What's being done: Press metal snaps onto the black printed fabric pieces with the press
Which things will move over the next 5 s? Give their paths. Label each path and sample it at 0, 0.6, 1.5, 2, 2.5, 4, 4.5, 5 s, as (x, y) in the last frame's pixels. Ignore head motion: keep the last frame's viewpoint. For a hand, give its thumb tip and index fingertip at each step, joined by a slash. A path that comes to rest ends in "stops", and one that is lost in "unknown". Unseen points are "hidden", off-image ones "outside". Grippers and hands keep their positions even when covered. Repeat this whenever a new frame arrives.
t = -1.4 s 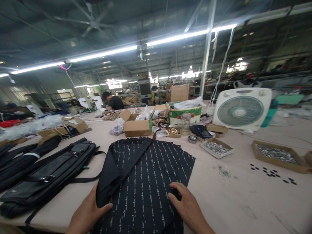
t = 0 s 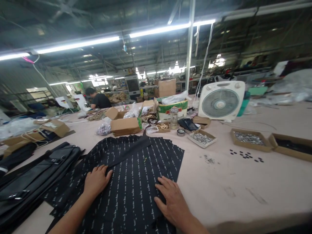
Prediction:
stack of black printed fabric pieces: (131, 182) (129, 175) (131, 173) (134, 175) (135, 172) (136, 173) (137, 166) (139, 171)
left hand: (111, 170)/(107, 167) (113, 152)/(107, 152) unknown
right hand: (158, 199)/(155, 187) (159, 199)/(155, 187) (168, 181)/(169, 176) (180, 182)/(179, 180) (155, 175)/(153, 172) (149, 150)/(142, 145) (147, 137)/(142, 131) (168, 160)/(170, 152)

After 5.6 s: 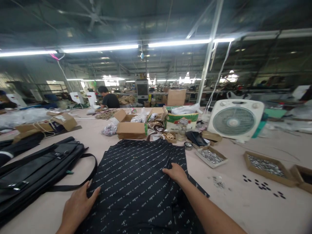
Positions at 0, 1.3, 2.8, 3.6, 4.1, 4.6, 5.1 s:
stack of black printed fabric pieces: (136, 183) (144, 195) (143, 191) (147, 197) (149, 198) (145, 196) (146, 185)
left hand: (99, 186)/(91, 182) (99, 192)/(93, 183) outside outside outside/(73, 225) (100, 200)/(92, 195) (109, 176)/(104, 169)
right hand: (165, 169)/(169, 166) (168, 179)/(171, 162) (151, 199)/(142, 200) outside outside/(151, 227) (179, 196)/(185, 181) (170, 184)/(176, 172)

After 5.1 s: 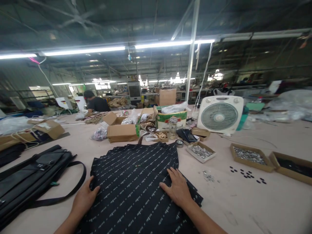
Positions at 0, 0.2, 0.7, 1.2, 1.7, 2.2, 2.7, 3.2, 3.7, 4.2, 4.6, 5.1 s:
stack of black printed fabric pieces: (136, 187) (136, 179) (208, 199) stops
single black printed fabric piece: hidden hidden (137, 186) (146, 220) outside outside outside outside outside hidden hidden hidden
left hand: (98, 183)/(93, 176) (101, 168)/(99, 162) (118, 195)/(114, 182) (120, 220)/(121, 203) (142, 228)/(137, 204) outside/(167, 233) (217, 231)/(207, 194) outside outside unknown
right hand: (162, 183)/(167, 170) (159, 173)/(165, 164) (160, 189)/(162, 175) outside outside outside unknown

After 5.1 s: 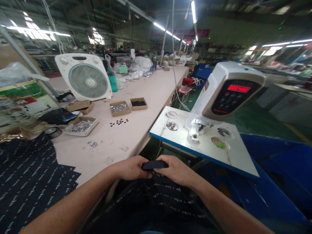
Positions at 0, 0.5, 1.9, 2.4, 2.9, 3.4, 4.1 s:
single black printed fabric piece: (154, 195) (152, 198) (154, 211) (152, 210) (149, 210) (149, 209) (151, 207)
left hand: (150, 178)/(149, 178) (147, 187)/(151, 182) (146, 205)/(153, 200) (146, 211)/(152, 200) (147, 203)/(151, 197) (148, 196)/(151, 195) (150, 193)/(152, 193)
right hand: (154, 171)/(156, 170) (159, 173)/(157, 171) (157, 189)/(157, 192) (156, 180)/(157, 194) (155, 178)/(154, 190) (154, 177)/(153, 188) (153, 185)/(152, 189)

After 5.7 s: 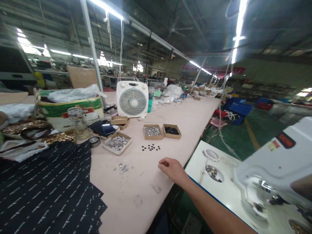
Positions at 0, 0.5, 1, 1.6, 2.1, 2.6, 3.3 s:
small black snap cap: (159, 148) (156, 148) (168, 181) outside outside outside hidden
right hand: (160, 165)/(159, 166) (158, 149)/(157, 150) (167, 178)/(168, 180) outside outside outside unknown

